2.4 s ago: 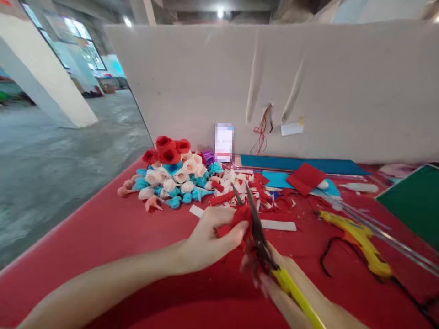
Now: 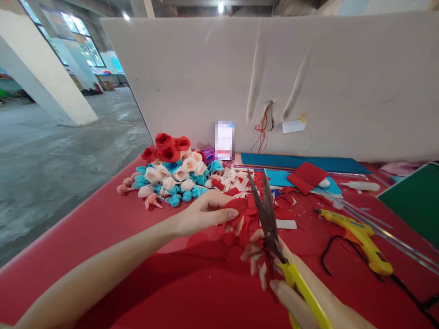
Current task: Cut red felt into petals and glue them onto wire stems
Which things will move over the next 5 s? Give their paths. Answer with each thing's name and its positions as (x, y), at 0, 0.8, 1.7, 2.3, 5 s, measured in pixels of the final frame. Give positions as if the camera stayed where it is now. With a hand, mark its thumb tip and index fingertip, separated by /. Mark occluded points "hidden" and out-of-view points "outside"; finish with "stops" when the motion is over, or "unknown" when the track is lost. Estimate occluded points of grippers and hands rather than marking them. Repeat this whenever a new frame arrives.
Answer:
scissors with yellow and red handles: (276, 250) (270, 257) (271, 261) (313, 230) hidden
stack of red felt petal pieces: (237, 210) (240, 220) (238, 222) (251, 247) (238, 231)
left hand: (241, 213)/(229, 235) (246, 223)/(236, 252) (243, 226)/(235, 251) (253, 254)/(233, 264) (251, 236)/(239, 267)
right hand: (260, 259)/(251, 254) (255, 273)/(246, 264) (256, 261)/(253, 276) (270, 253)/(271, 236) unknown

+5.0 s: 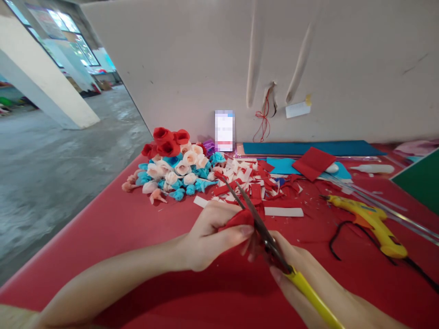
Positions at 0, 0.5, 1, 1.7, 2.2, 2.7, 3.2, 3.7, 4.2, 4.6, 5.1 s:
scissors with yellow and red handles: hidden (278, 257) (278, 258) (275, 253) (282, 246) (303, 234) (331, 218) (332, 215) (312, 213) (307, 210) (281, 230)
stack of red felt petal pieces: (240, 222) (240, 224) (237, 218) (238, 219) (242, 215) (257, 237) (272, 257) (264, 242) (261, 241) (261, 236) (226, 171)
left hand: (255, 226)/(243, 258) (253, 230)/(235, 257) (251, 226)/(237, 257) (252, 226)/(233, 255) (251, 221)/(236, 254) (262, 249)/(248, 262) (280, 251)/(272, 267) (274, 247)/(264, 250) (271, 242)/(256, 253) (265, 239)/(251, 258) (225, 169)/(227, 184)

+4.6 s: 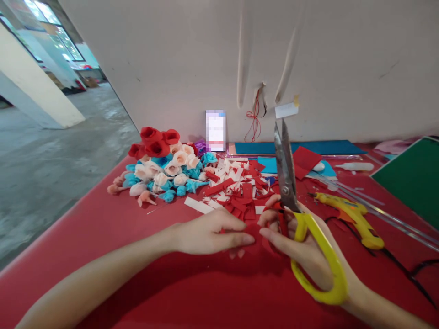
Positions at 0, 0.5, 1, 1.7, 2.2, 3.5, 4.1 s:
scissors with yellow and red handles: (292, 207) (267, 228) (262, 231) (263, 231) (262, 231) (262, 233) (268, 246)
stack of red felt petal pieces: (248, 235) (214, 171) (214, 171) (213, 170) (212, 170) (223, 182) (234, 199)
left hand: (252, 237)/(238, 257) (214, 169)/(215, 184) (211, 168)/(216, 184) (211, 169)/(214, 183) (212, 169)/(214, 184) (222, 181)/(229, 202) (229, 201)/(237, 219)
right hand: (263, 223)/(267, 209) (269, 259)/(240, 238) (266, 264)/(241, 251) (267, 260)/(243, 251) (267, 260)/(242, 252) (260, 262)/(240, 250) (256, 251)/(242, 259)

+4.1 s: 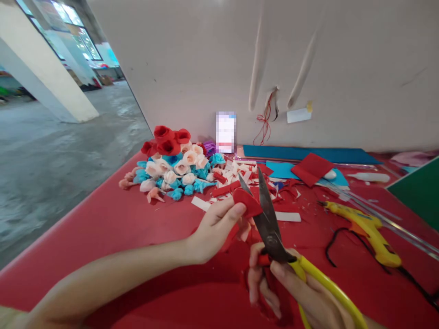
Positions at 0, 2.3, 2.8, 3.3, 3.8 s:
scissors with yellow and red handles: (279, 253) (299, 227) (264, 253) (287, 232) (297, 230)
stack of red felt petal pieces: (246, 203) hidden (250, 270) (256, 241) (260, 248)
left hand: (242, 204)/(248, 223) (269, 282)/(248, 305) (249, 268)/(241, 283) (253, 231)/(242, 253) (264, 244)/(249, 267)
right hand: (266, 257)/(251, 264) (276, 233)/(295, 259) (255, 268)/(259, 273) (264, 245)/(264, 230) (272, 245)/(276, 230)

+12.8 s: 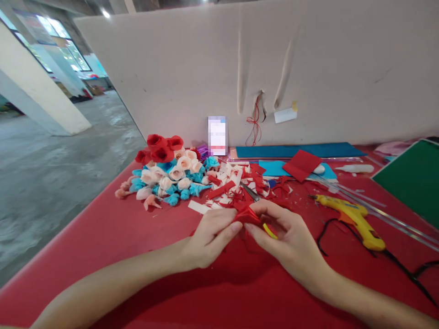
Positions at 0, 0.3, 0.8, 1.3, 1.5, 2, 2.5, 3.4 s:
stack of red felt petal pieces: (246, 218) (240, 231) (241, 238) (261, 254) (260, 255) stops
left hand: (241, 225)/(242, 240) (250, 242)/(254, 225) (249, 241)/(256, 238) (244, 253)/(256, 273) (246, 254)/(256, 276) (242, 260)/(255, 272) (243, 261)/(253, 271) (248, 250)/(254, 269)
right hand: (249, 225)/(247, 223) (263, 238)/(257, 235) (263, 246)/(258, 256) (269, 267)/(274, 276) (269, 270)/(270, 276) (273, 275)/(288, 289) (271, 273)/(285, 286) (267, 270)/(275, 279)

